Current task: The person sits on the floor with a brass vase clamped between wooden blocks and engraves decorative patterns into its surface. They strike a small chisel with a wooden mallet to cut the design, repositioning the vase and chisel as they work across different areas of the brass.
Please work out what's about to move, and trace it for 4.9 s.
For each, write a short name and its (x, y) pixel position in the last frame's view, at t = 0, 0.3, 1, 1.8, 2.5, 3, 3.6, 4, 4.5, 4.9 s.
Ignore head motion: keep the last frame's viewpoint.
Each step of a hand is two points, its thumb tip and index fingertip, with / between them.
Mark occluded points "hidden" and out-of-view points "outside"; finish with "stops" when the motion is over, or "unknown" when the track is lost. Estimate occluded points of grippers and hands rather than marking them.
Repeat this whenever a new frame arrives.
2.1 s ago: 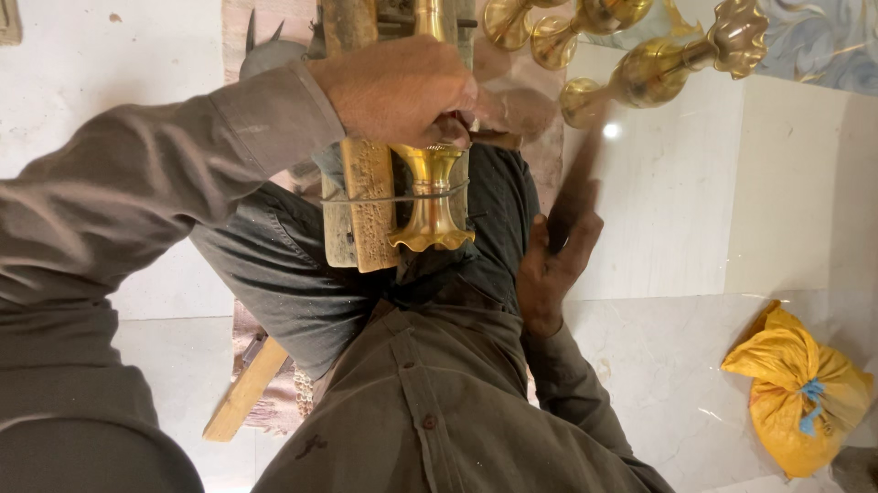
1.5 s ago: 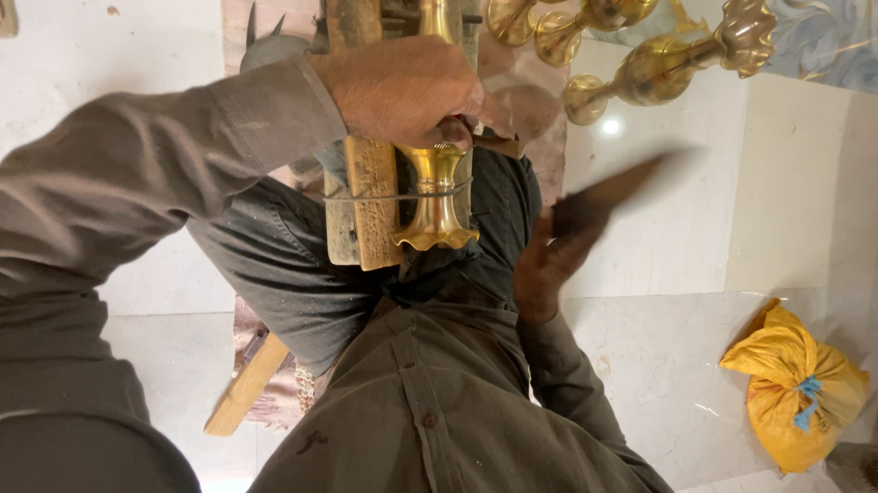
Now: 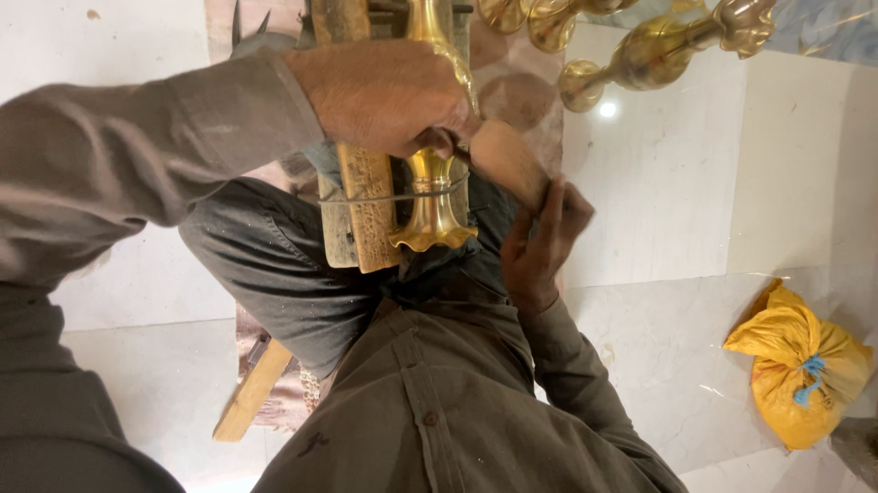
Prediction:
wooden mallet stick: (519, 167) (555, 155) (503, 126) (505, 45) (551, 39) (520, 59) (616, 76) (558, 82) (549, 94) (611, 93)
small engraving chisel: (460, 152) (478, 142) (400, 110) (403, 115) (414, 101) (435, 88) (462, 79) (475, 83) stops
left hand: (440, 154)/(453, 150) (442, 133)/(478, 136) (437, 105)/(421, 64) (426, 109)/(411, 70) (436, 110)/(430, 62) (439, 108)/(434, 70) (449, 107)/(464, 56) (460, 108)/(473, 73) (447, 94)/(488, 58) (448, 99)/(483, 58)
right hand: (520, 205)/(549, 182) (524, 210)/(557, 185) (527, 189)/(540, 135) (613, 113)/(594, 58) (620, 103)/(633, 35) (597, 96)/(580, 57) (589, 124)/(640, 73) (585, 157)/(603, 103) (564, 168)/(587, 117) (556, 156)/(580, 125)

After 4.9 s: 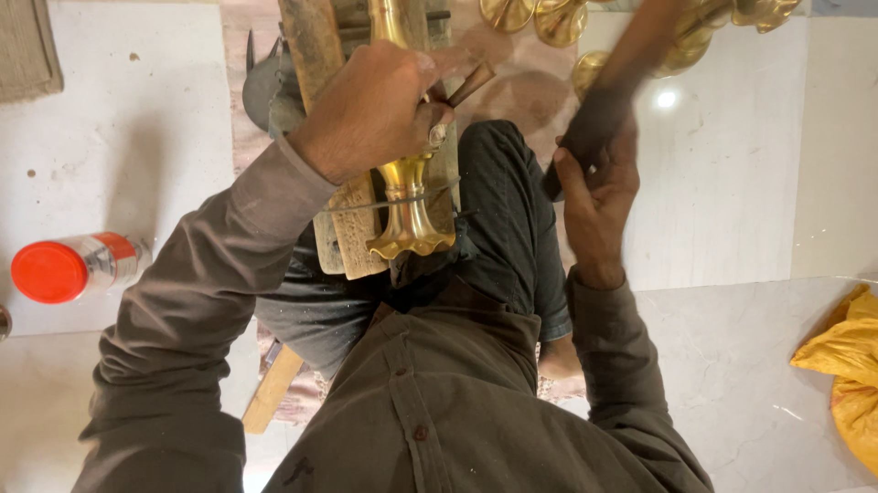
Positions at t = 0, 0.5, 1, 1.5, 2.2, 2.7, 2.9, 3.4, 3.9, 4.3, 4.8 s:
wooden mallet stick: (615, 85) (536, 89) (516, 80) (580, 89) (487, 165) (532, 140) (539, 154) (609, 170) (538, 157) (553, 189) (531, 160)
small engraving chisel: (466, 86) (464, 95) (456, 96) (449, 100) (469, 116) (479, 121) (484, 127) (488, 138) (488, 138) (490, 147) (486, 146)
left hand: (440, 105)/(470, 61) (448, 116)/(465, 77) (442, 117)/(455, 67) (439, 125)/(447, 76) (448, 135)/(481, 96) (447, 131)/(491, 95) (449, 131)/(468, 114) (455, 134)/(483, 117) (450, 132)/(499, 119) (455, 141)/(506, 132) (449, 138)/(468, 120)
right hand: (560, 155)/(581, 121) (558, 151)/(563, 97) (560, 136)/(556, 90) (564, 135)/(579, 96) (491, 217)/(510, 163) (524, 206)/(551, 163) (525, 209)/(556, 161) (531, 213)/(589, 188) (507, 212)/(550, 172) (509, 211)/(554, 178) (494, 218)/(538, 176)

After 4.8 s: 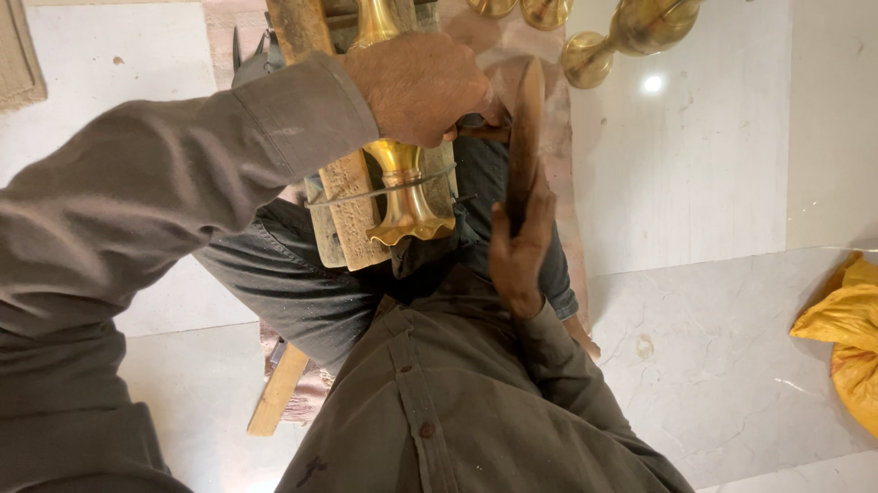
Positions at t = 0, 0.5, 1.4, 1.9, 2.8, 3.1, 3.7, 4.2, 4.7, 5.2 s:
wooden mallet stick: (525, 144) (529, 150) (523, 155) (538, 166) (485, 138) (491, 80) (479, 30) (330, 28) (354, 37) (320, 41)
small engraving chisel: (480, 133) (480, 138) (479, 143) (478, 148) (308, 66) (335, 106) (364, 102) (364, 103) (367, 107) (364, 114)
left hand: (443, 127)/(461, 107) (441, 133)/(496, 124) (439, 129)/(486, 125) (439, 133)/(477, 127) (351, 61)/(341, 14) (360, 114)/(332, 91) (384, 110)/(342, 73) (384, 115)/(338, 78) (388, 112)/(360, 89) (387, 126)/(347, 100)
right hand: (492, 205)/(533, 160) (494, 210)/(535, 168) (490, 214)/(532, 173) (496, 208)/(535, 177) (494, 212)/(512, 155) (545, 143)/(542, 88) (577, 24)/(506, 5) (479, 30)/outside (447, 3)/outside (470, 8)/(351, 8)

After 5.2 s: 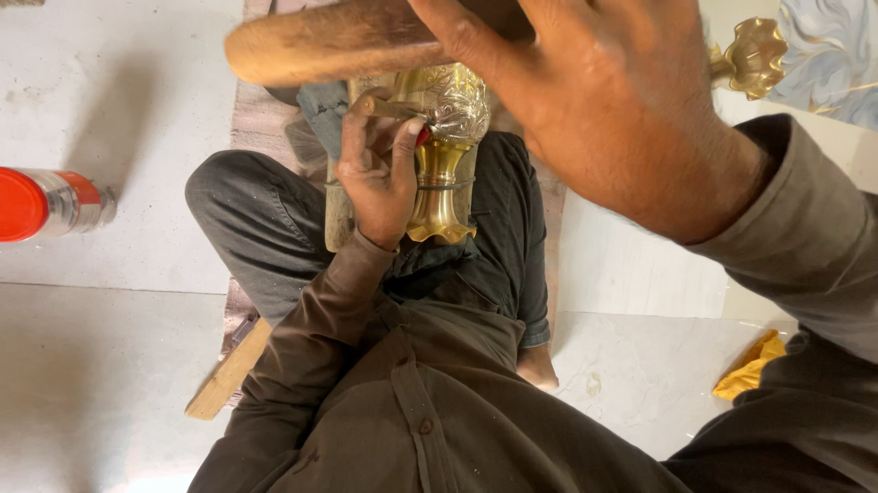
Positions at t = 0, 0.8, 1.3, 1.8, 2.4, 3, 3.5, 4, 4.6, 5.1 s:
wooden mallet stick: (412, 30) (435, 48) (402, 61) (461, 77) (444, 92) (452, 94) (426, 125) (487, 108) (486, 111) (514, 111)
left hand: (414, 126)/(382, 92) (413, 125)/(376, 85) (413, 127)/(383, 97) (412, 127)/(388, 98) (412, 133)/(397, 112) (414, 137)/(400, 116) (413, 148)/(402, 128) (416, 148)/(411, 128) (417, 152)/(409, 137) (421, 158)/(413, 140)
right hand: (553, 40)/(458, 9) (511, 85)/(460, 40) (518, 83)/(456, 50) (502, 113)/(467, 57) (506, 116)/(452, 79) (520, 125)/(467, 87) (511, 135)/(455, 105) (506, 135)/(454, 95) (535, 121)/(468, 94) (521, 136)/(463, 106)

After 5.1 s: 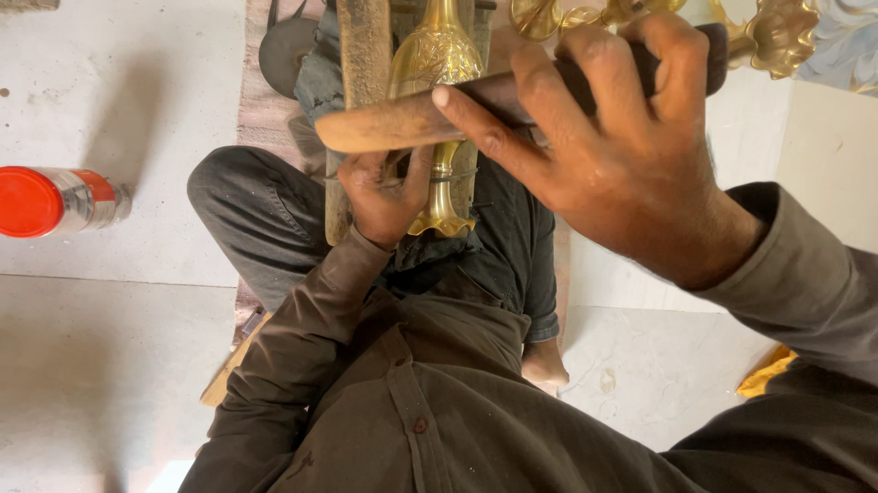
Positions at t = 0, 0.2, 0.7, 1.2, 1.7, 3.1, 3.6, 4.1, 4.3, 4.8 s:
wooden mallet stick: (508, 99) (515, 106) (503, 115) (450, 154) (530, 89) (469, 217) (463, 219) (599, 134) (525, 133) (519, 96)
small engraving chisel: hidden hidden hidden (414, 120) (284, 138) (404, 261) (375, 266) (316, 154) (342, 88) (402, 48)
engraved brass vase: (438, 68) (438, 68) (438, 68) (438, 68) (438, 68) (435, 85) (431, 94) (440, 94) stops
left hand: (425, 150)/(416, 132) (423, 114)/(413, 92) (424, 145)/(416, 120) (462, 180)/(457, 137) (308, 141)/(294, 122) (404, 254)/(399, 241) (410, 279)/(398, 243) (333, 156)/(337, 139) (367, 111)/(367, 104) (414, 87)/(416, 49)
right hand: (516, 125)/(453, 95) (518, 129)/(458, 97) (517, 133)/(457, 100) (510, 150)/(450, 137) (573, 163)/(579, 96) (445, 233)/(456, 212) (448, 257)/(459, 220) (565, 175)/(572, 160) (538, 187)/(558, 131) (559, 152)/(563, 87)

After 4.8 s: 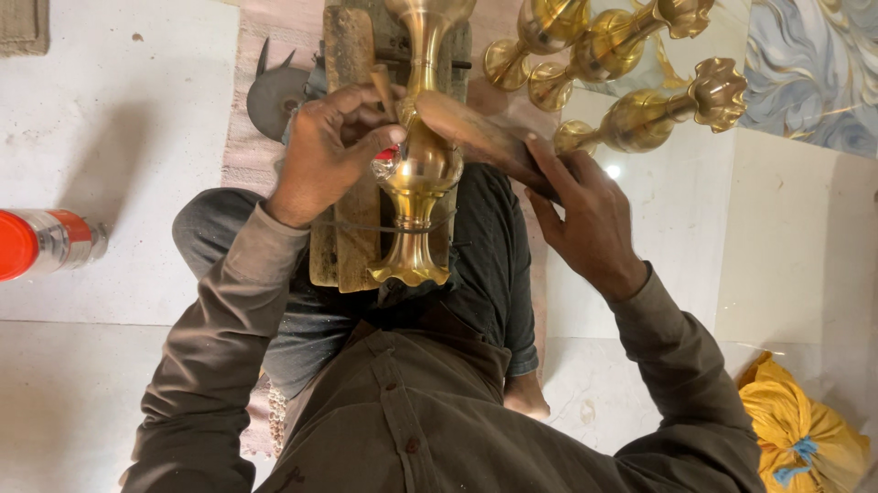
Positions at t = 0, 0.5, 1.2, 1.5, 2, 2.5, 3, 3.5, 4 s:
wooden mallet stick: (494, 142) (501, 124) (499, 75) (513, 64) (515, 33) (473, 39) (469, 36) (530, 30) (446, 37)
small engraving chisel: (386, 99) (396, 94) (400, 89) (402, 88) (404, 88) (402, 89) (399, 87) (390, 97) (388, 94)
left hand: (397, 133)/(398, 99) (403, 132)/(406, 91) (409, 127)/(405, 78) (412, 126)/(408, 76) (409, 125)/(409, 75) (409, 122)/(409, 75) (408, 120)/(406, 83) (400, 125)/(385, 82) (397, 125)/(383, 85)
right hand: (532, 193)/(534, 136) (558, 173)/(540, 113) (569, 113)/(544, 62) (579, 100)/(550, 47) (579, 84)/(540, 17) (556, 69)/(501, 6) (560, 70)/(502, 14) (540, 53)/(525, 11) (530, 58)/(495, 32)

